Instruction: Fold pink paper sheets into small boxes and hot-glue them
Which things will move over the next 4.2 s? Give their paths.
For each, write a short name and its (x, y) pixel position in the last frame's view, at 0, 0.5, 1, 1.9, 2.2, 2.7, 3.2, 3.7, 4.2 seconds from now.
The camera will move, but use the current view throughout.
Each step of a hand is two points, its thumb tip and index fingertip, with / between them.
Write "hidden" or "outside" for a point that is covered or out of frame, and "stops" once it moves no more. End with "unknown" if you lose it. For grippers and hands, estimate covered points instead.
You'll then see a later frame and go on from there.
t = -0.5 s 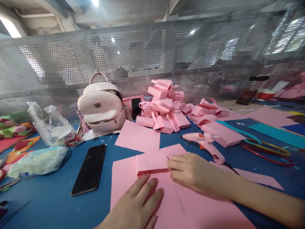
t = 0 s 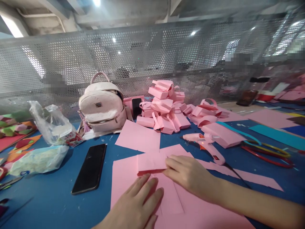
left hand: (153, 212)/(162, 190) (155, 213)/(163, 190) (153, 212)/(162, 190) (156, 214)/(163, 190) (156, 213)/(163, 190) (154, 213)/(163, 191) (154, 212)/(163, 191) (156, 215)/(163, 191) (159, 216)/(163, 190)
right hand: (169, 167)/(170, 177) (171, 176)/(178, 183) (173, 176)/(181, 181) (178, 177)/(181, 183) (170, 172)/(172, 179) (171, 174)/(178, 182) (170, 174)/(177, 183) (173, 175)/(178, 181) (164, 174)/(164, 177)

